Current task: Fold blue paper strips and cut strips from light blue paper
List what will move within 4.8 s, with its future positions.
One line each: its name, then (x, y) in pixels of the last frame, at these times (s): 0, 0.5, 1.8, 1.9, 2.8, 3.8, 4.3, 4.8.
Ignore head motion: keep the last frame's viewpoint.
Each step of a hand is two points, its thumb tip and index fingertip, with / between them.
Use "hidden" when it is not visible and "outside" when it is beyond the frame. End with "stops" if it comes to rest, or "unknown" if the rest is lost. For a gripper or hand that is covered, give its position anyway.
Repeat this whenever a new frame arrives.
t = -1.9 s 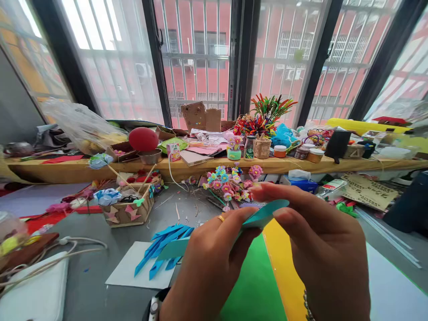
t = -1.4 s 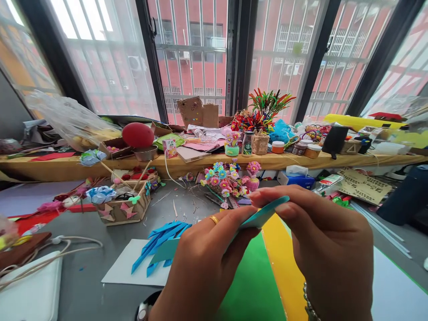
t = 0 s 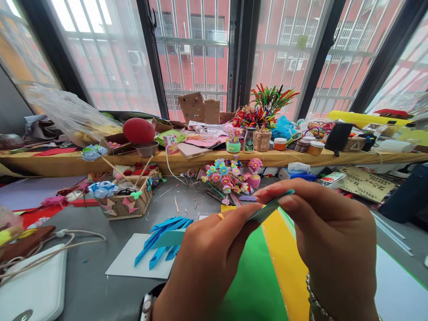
light blue paper sheet: (265, 211) (265, 211) (267, 214) (266, 214) (267, 212) (251, 222) (266, 222) (268, 223)
left hand: (253, 225)/(262, 210) (253, 225)/(263, 211) (252, 226)/(263, 212) (254, 226)/(264, 211) (252, 226)/(262, 213) (260, 229)/(264, 213) (252, 225)/(267, 215) (254, 230)/(271, 221)
right hand: (276, 193)/(272, 193) (274, 193)/(272, 193) (288, 193)/(277, 195) (291, 196)/(277, 200) (297, 192)/(283, 195) (279, 204)/(277, 207) (285, 206)/(272, 202) (286, 213)/(276, 212)

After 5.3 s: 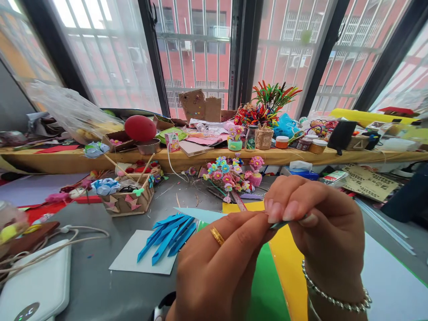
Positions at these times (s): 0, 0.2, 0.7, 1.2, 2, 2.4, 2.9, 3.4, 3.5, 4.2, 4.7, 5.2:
light blue paper sheet: (278, 225) (275, 221) (271, 217) (271, 217) (271, 216) (270, 218) (274, 213) (268, 217) (255, 221) (262, 205) (259, 210) (259, 210)
left hand: (262, 238)/(280, 220) (263, 235)/(279, 217) (256, 228)/(270, 210) (255, 230)/(269, 214) (257, 227)/(267, 211) (257, 229)/(270, 212) (256, 228)/(270, 216) (252, 226)/(269, 213) (241, 220)/(259, 209) (230, 215)/(237, 217) (227, 213)/(233, 209) (229, 216)/(235, 210)
right hand: (301, 214)/(291, 220) (291, 206)/(287, 216) (291, 201)/(278, 205) (288, 202)/(278, 205) (289, 200)/(279, 206) (281, 201)/(276, 209) (307, 193)/(280, 202) (281, 202)/(282, 206) (260, 218)/(266, 197) (272, 196)/(274, 190) (276, 194)/(278, 185) (274, 193)/(277, 185)

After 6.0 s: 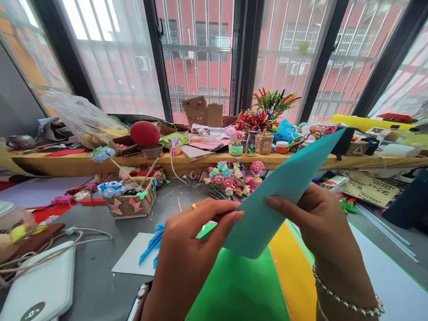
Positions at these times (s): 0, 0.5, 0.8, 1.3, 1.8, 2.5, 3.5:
light blue paper sheet: (259, 214) (248, 213) (246, 214) (248, 215) (238, 220) (250, 223) (249, 223)
left hand: (236, 214)/(241, 212) (225, 208)/(233, 210) (225, 209)/(234, 210) (228, 209)/(237, 206) (220, 209)/(231, 208) (229, 219)/(241, 218) (232, 217)/(242, 213)
right hand: (267, 201)/(269, 193) (256, 203)/(257, 195) (256, 202)/(257, 194) (254, 200)/(255, 193) (242, 209)/(241, 205) (279, 191)/(277, 191) (278, 187)/(281, 178)

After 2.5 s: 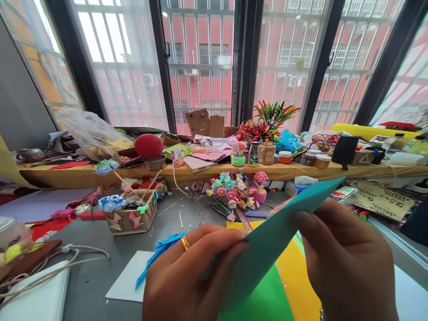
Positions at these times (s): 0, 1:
right hand: (291, 212)/(289, 213) (289, 207)/(292, 198)

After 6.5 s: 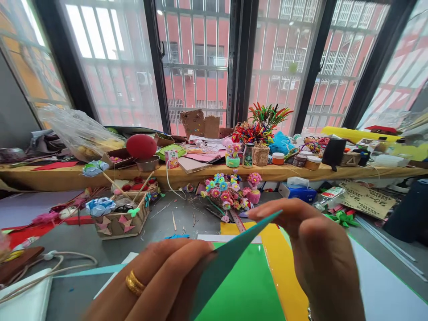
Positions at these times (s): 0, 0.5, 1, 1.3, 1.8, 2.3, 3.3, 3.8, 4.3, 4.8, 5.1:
light blue paper sheet: (222, 264) (221, 242) (235, 227) (238, 229) (233, 237) (235, 236) (245, 242) (255, 242) (255, 236) (254, 247) (254, 247)
right hand: (289, 223)/(259, 221) (217, 255)/(214, 251) (271, 199)/(273, 197) (271, 199)/(273, 196) (270, 202)/(271, 198) (272, 204)/(272, 199) (275, 211)/(272, 207) (279, 217)/(277, 214) (280, 220)/(278, 217) (286, 212)/(280, 208) (286, 212)/(280, 208)

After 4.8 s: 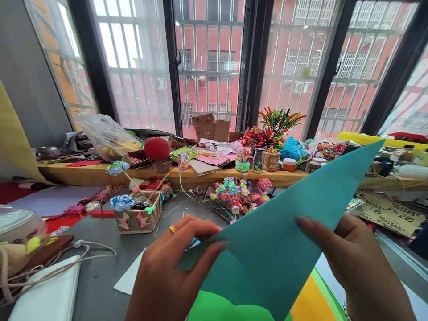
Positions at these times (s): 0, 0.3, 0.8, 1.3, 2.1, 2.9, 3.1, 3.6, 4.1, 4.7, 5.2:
light blue paper sheet: (267, 251) (268, 252) (278, 251) (272, 253) (243, 248) (241, 233) (240, 237) (233, 235) (222, 230) (212, 211) (228, 232)
left hand: (218, 237)/(219, 239) (220, 237)/(222, 239) (227, 243)/(234, 238) (229, 244)/(234, 251) (224, 218)/(221, 223) (218, 212)/(218, 216) (216, 211)/(216, 215) (205, 207)/(204, 208) (192, 204)/(189, 201) (182, 201)/(179, 200) (196, 205)/(192, 202)
right hand: (299, 220)/(293, 216) (300, 220)/(293, 216) (285, 239)/(282, 237) (289, 252)/(279, 226) (262, 224)/(254, 217) (261, 220)/(260, 220) (261, 218)/(262, 217) (260, 220)/(264, 226) (261, 221)/(263, 225) (265, 222)/(264, 223) (269, 226)/(270, 231)

